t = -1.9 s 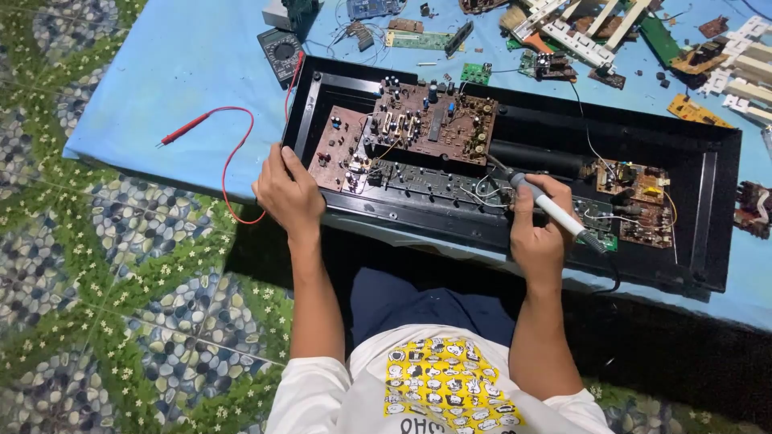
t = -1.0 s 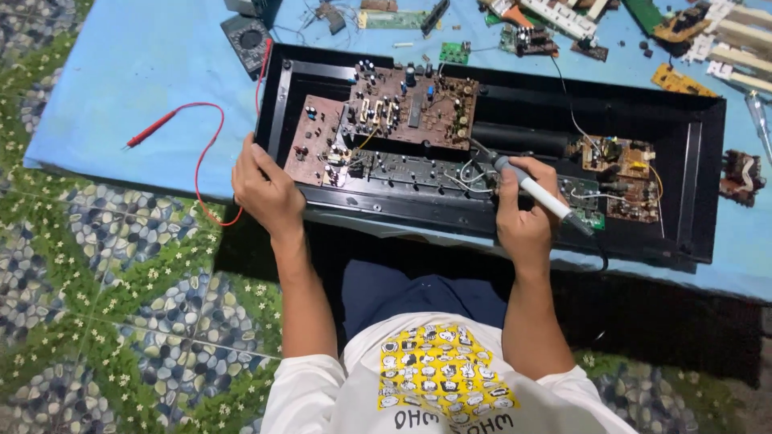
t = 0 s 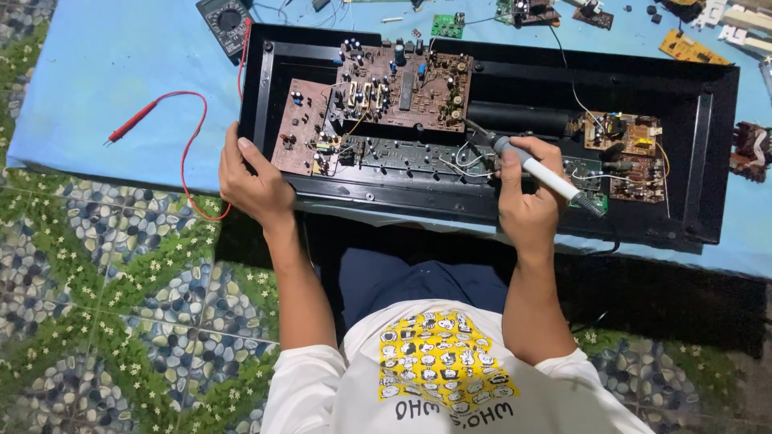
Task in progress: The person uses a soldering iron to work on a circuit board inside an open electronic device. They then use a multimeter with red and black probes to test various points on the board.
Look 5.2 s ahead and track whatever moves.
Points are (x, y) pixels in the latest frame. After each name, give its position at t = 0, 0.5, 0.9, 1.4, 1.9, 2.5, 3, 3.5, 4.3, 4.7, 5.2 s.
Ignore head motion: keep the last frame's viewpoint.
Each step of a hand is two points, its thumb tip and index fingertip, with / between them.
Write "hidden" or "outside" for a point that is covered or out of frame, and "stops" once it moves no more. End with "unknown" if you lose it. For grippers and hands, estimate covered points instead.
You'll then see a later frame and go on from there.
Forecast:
white and grey soldering iron: (540, 174) (583, 196) (582, 198) (578, 198) (575, 198) stops
left hand: (239, 139)/(235, 122) (241, 143)/(238, 124) (243, 146)/(239, 127) (243, 147)/(240, 129) (244, 149)/(241, 132) (245, 151)/(242, 132) (245, 151)/(240, 133) (245, 152)/(242, 134) (251, 155)/(242, 137) stops
right hand: (511, 149)/(512, 138) (553, 165)/(556, 156) (559, 173)/(552, 171) (559, 176)/(549, 178) (558, 174)/(548, 174) (558, 174)/(548, 174) (557, 174)/(546, 176) (558, 178)/(548, 179) (552, 181)/(548, 182) stops

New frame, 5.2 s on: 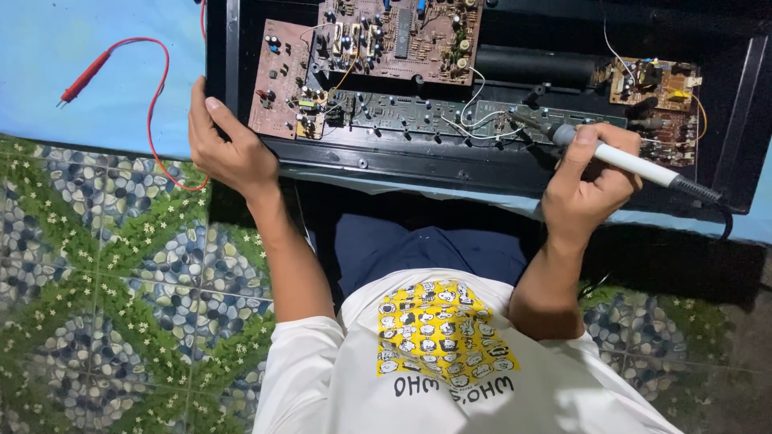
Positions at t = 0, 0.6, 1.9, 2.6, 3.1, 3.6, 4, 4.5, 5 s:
white and grey soldering iron: (609, 154) (608, 155) (608, 153) (611, 153) (617, 150) (628, 151) (630, 144) (627, 106) (611, 86)
left hand: (211, 102)/(200, 79) (213, 106)/(200, 80) (212, 104)/(199, 78) (202, 98)/(195, 73) (196, 96)/(188, 72) (198, 104)/(190, 83) (202, 100)/(197, 78) (203, 73)/(182, 45) (213, 55)/(191, 27)
right hand: (588, 130)/(583, 130) (588, 133)/(581, 133) (586, 130)/(580, 130) (596, 121)/(582, 122) (598, 120)/(585, 122) (606, 123)/(595, 128) (601, 112)/(592, 118) (591, 88)/(596, 79) (573, 70)/(578, 59)

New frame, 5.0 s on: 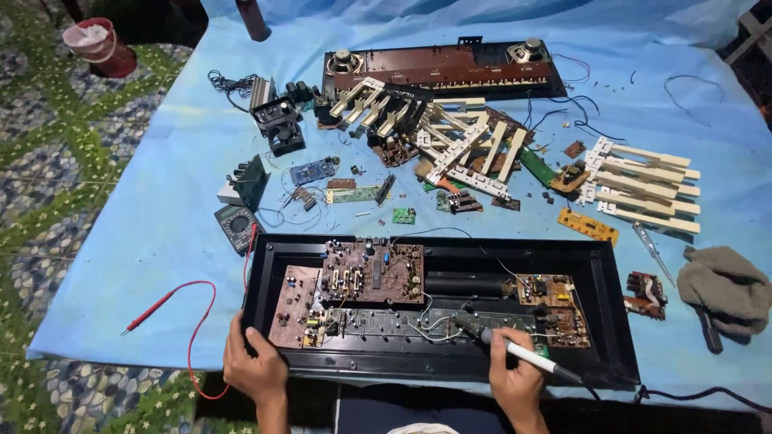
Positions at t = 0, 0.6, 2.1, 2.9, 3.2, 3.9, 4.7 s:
white and grey soldering iron: (519, 352) (516, 346) (518, 352) (517, 352) (521, 356) (560, 362) (549, 370)
right hand: (493, 339)/(495, 332) (492, 337)/(494, 328) (491, 341)/(493, 332) (492, 343)/(493, 335) (494, 346)/(497, 335) (530, 340)/(527, 338) (519, 349)/(519, 348)

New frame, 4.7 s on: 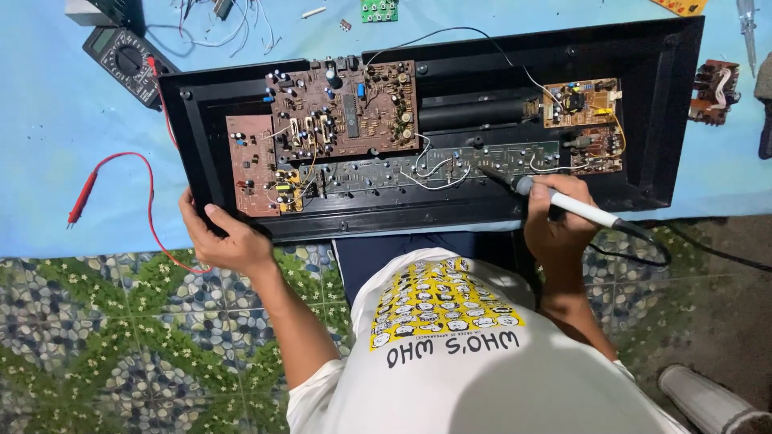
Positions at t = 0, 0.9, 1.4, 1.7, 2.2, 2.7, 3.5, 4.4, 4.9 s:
white and grey soldering iron: (567, 204) (562, 204) (556, 204) (554, 202) stops
left hand: (204, 199)/(184, 184) (203, 207)/(182, 195) (201, 210)/(183, 192) (201, 219)/(177, 197) stops
right hand: (533, 182)/(533, 180) (528, 183)/(529, 184) (527, 183)/(526, 188) (524, 187)/(529, 180) stops

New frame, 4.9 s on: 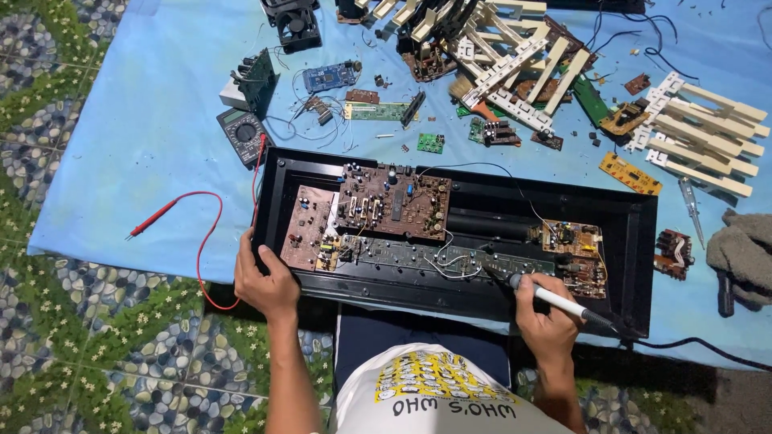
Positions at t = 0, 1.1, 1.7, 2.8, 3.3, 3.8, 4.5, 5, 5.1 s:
right hand: (524, 281)/(528, 274) (523, 286)/(528, 280) (524, 284)/(525, 288) (523, 279)/(523, 282) (524, 279)/(522, 283) (524, 281)/(525, 285) (527, 285)/(528, 290) (517, 283)/(517, 287) (513, 283)/(514, 286)

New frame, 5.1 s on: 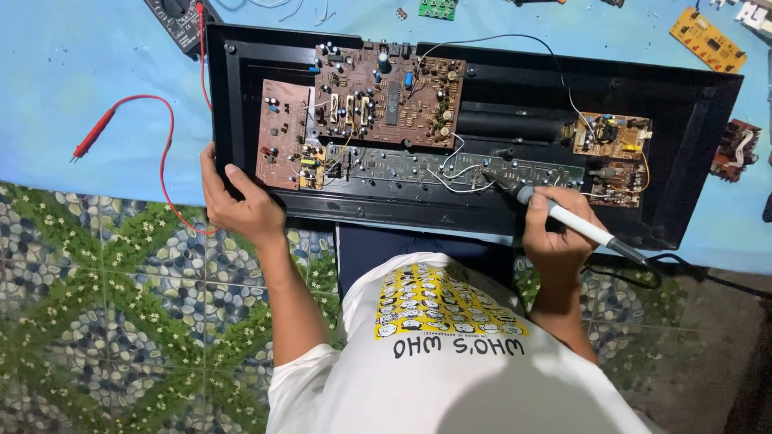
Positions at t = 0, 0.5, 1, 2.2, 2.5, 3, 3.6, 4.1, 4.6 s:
white and grey soldering iron: (564, 217) (562, 221) (501, 221) (496, 218) (497, 217) (497, 212) stops
right hand: (534, 190)/(535, 193) (534, 195)/(536, 196) (465, 199)/(465, 198) (469, 194)/(469, 193) (468, 194)/(467, 193) (462, 187)/(464, 188) (468, 187)/(469, 185) stops

